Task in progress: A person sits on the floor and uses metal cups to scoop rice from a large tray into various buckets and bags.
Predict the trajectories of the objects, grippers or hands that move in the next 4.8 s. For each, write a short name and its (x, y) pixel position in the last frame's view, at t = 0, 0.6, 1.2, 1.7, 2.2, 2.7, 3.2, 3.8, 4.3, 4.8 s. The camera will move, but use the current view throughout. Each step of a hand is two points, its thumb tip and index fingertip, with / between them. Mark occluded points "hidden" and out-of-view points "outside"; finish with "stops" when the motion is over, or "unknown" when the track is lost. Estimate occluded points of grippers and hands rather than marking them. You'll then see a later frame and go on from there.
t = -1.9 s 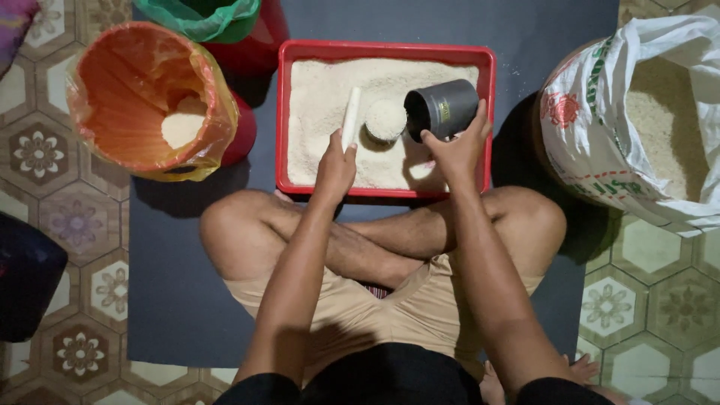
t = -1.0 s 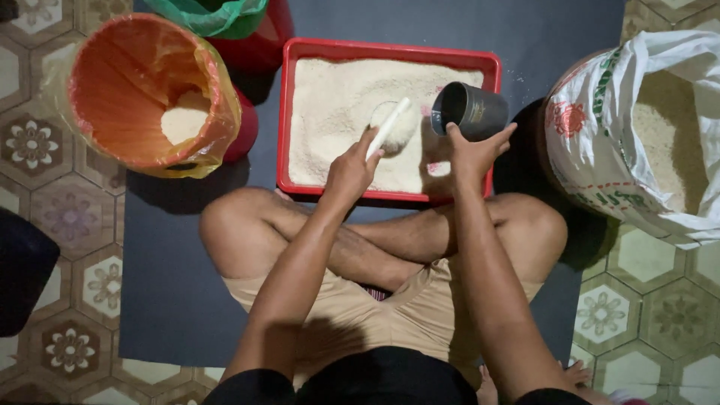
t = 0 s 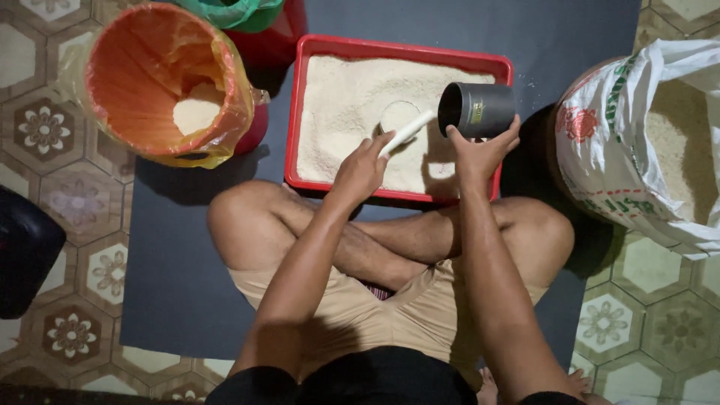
small steel measuring cup: (401, 123) (401, 123) (399, 108) (347, 62) (164, 28) (159, 34) (152, 42) (174, 57) (242, 56) (357, 134)
white leveling tube: (405, 134) (386, 169) (394, 176) stops
left hand: (386, 158)/(394, 134) (387, 176)/(383, 157) (416, 125)/(377, 85) (378, 73)/(315, 34) (169, 22)/(104, 12) (114, 26)/(140, 18) (99, 33)/(120, 17) (141, 47)/(145, 37) (222, 59)/(203, 31) (356, 118)/(329, 125)
right hand: (450, 129)/(515, 114) (459, 140)/(524, 86) (441, 138)/(505, 101) (447, 138)/(505, 102) (448, 140)/(506, 108) (446, 136)/(505, 103) (446, 138)/(502, 105) (447, 137)/(505, 105) (457, 132)/(521, 110) (451, 138)/(518, 108)

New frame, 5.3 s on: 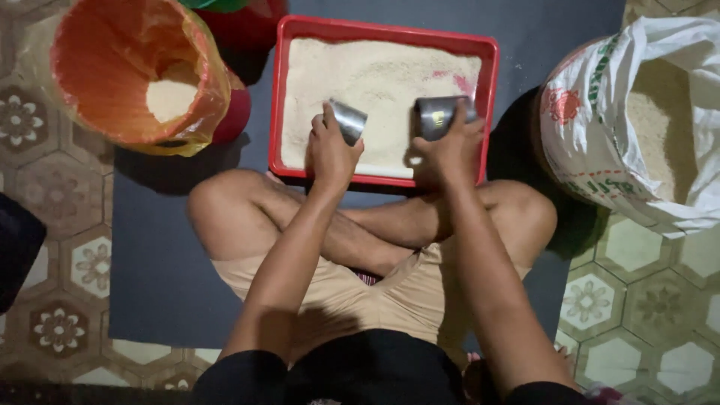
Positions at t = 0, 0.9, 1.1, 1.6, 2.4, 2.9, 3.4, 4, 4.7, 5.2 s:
large dark metal cup: (444, 117) (453, 104) (399, 111) (440, 104) (458, 79) (448, 78) (449, 80) (448, 79) (445, 80) (441, 80)
small steel measuring cup: (347, 121) (332, 118) (349, 119) (370, 102) (400, 96) stops
white leveling tube: (380, 171) (380, 171) (380, 171) (380, 171) (380, 171) (380, 171) (380, 172) (375, 133) (362, 124) (360, 122)
left hand: (359, 142)/(325, 105) (351, 135)/(304, 102) (363, 140)/(326, 103) (386, 135)/(356, 98) (398, 126)/(402, 117) (368, 183)/(367, 162) (366, 181)/(370, 165) (363, 160)/(360, 142) (359, 152)/(355, 130) (360, 149)/(355, 129)
right hand: (416, 145)/(461, 103) (426, 126)/(474, 87) (380, 145)/(412, 94) (429, 114)/(472, 94) (430, 108)/(502, 68) (419, 114)/(488, 65) (419, 117)/(487, 68) (418, 118)/(485, 67) (419, 120)/(480, 68) (417, 120)/(474, 69)

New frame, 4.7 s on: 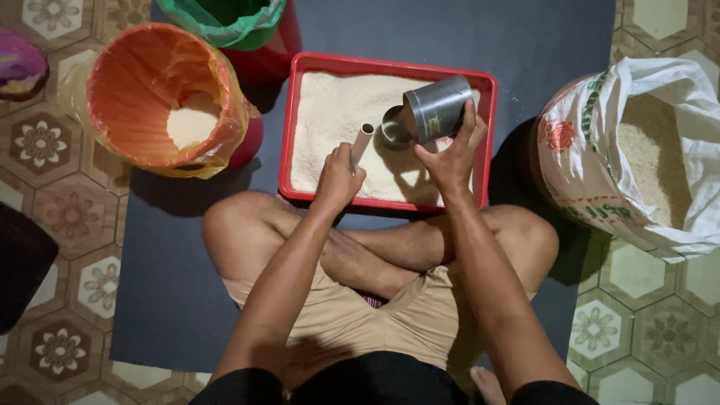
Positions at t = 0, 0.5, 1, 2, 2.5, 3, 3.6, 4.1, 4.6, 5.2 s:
large dark metal cup: (439, 108) (434, 108) (430, 108) (464, 129) (420, 168) (398, 160) (426, 134) (435, 105) (426, 97) (464, 124)
white leveling tube: (360, 147) (358, 146) (358, 143) (357, 139) (344, 140) (345, 134) (326, 120) (349, 128) (360, 129) (360, 130)
left hand: (357, 174)/(353, 153) (358, 172)/(353, 152) (358, 171)/(353, 151) (357, 168)/(351, 152) (352, 169)/(332, 141) (358, 162)/(348, 150) (349, 144)/(340, 129) (358, 160)/(350, 145) (361, 159)/(354, 147) (364, 159)/(346, 128)
right hand: (415, 145)/(471, 99) (413, 145)/(466, 99) (411, 147)/(459, 100) (437, 152)/(482, 109) (391, 176)/(440, 156) (374, 160)/(419, 155) (433, 138)/(471, 139) (408, 133)/(451, 86) (406, 138)/(430, 86) (431, 149)/(485, 111)

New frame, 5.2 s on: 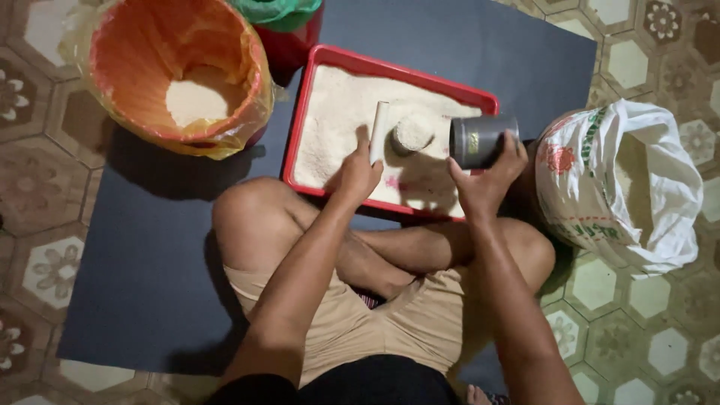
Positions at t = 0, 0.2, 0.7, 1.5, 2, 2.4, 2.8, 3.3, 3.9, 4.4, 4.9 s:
large dark metal cup: (483, 141) (473, 155) (469, 144) (474, 142) (474, 142) (467, 148) (463, 152) stops
small steel measuring cup: (412, 135) (412, 135) (412, 135) (412, 135) (412, 135) (412, 135) (412, 135) (415, 127) (349, 58) (180, 48) (173, 46)
white leveling tube: (378, 134) (381, 139) (434, 144) (423, 138) (411, 125) (430, 145) (398, 187) stops
left hand: (378, 163)/(361, 130) (386, 169)/(375, 151) (419, 166)/(413, 151) (423, 163)/(405, 166) (412, 147)/(397, 152) (422, 168)/(407, 165) (389, 196)/(383, 179) (428, 144)/(398, 107) (375, 74)/(308, 15) (159, 37)/(98, 24) (117, 30)/(136, 12)
right hand: (446, 161)/(505, 132) (454, 164)/(506, 150) (461, 145)/(502, 145) (467, 144)/(503, 144) (466, 144)/(505, 144) (442, 157)/(487, 138) stops

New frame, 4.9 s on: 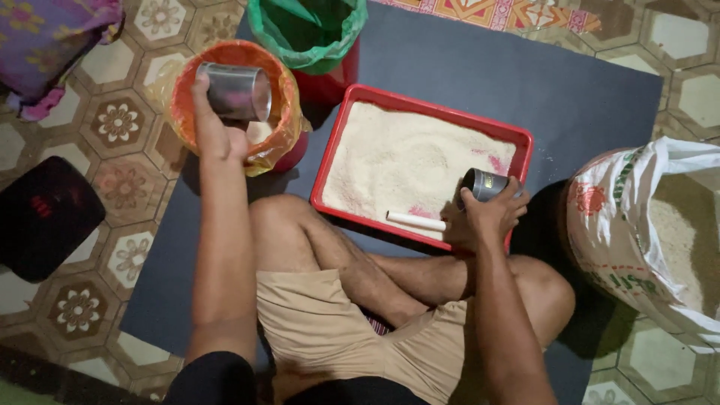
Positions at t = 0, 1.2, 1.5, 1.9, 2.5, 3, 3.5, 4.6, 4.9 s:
large dark metal cup: (487, 188) (486, 188) (487, 186) (486, 187) (483, 152) (438, 167) (486, 180) (493, 175) (501, 177)
small steel measuring cup: (235, 92) (230, 98) (285, 92) (376, 178) (383, 184) (397, 174) (372, 181) (444, 175) (450, 173)
left hand: (198, 82)/(217, 72) (206, 86)/(207, 78) (261, 89)/(248, 75) (369, 160)/(350, 164) (393, 205)/(362, 165) (403, 184)/(383, 169) (388, 194)/(347, 163) (444, 197)/(449, 193) (449, 195)/(452, 194)
right hand: (465, 192)/(514, 178) (461, 192)/(512, 178) (466, 190)/(515, 175) (459, 199)/(507, 176) (458, 166)/(504, 137) (421, 180)/(454, 150) (467, 186)/(507, 167) (496, 183)/(531, 182) (485, 186)/(542, 174)

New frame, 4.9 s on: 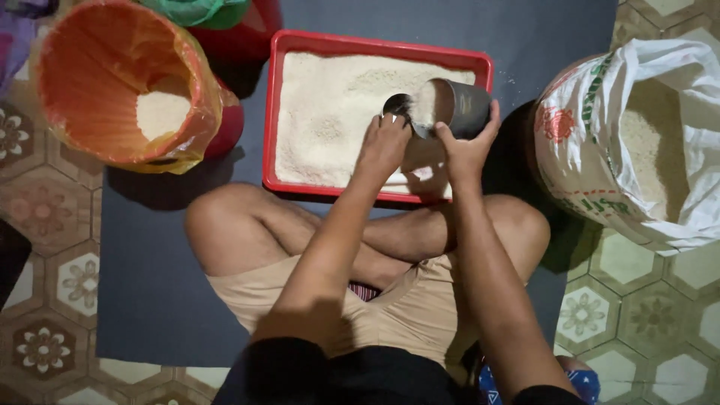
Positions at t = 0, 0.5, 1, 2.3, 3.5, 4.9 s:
large dark metal cup: (452, 108) (450, 106) (447, 108) (448, 110) (439, 108) (420, 107)
white leveling tube: (396, 179) (396, 179) (396, 179) (380, 192) (368, 139) (349, 136)
left hand: (401, 137)/(404, 136) (372, 205)/(375, 181) (375, 196)/(377, 180) (368, 194)/(369, 183) (349, 164)/(349, 145) (353, 158)/(344, 137)
right hand: (437, 122)/(495, 98) (422, 128)/(489, 92) (423, 130)/(487, 96) (423, 135)/(487, 97) (411, 138)/(471, 93) (401, 146)/(460, 95)

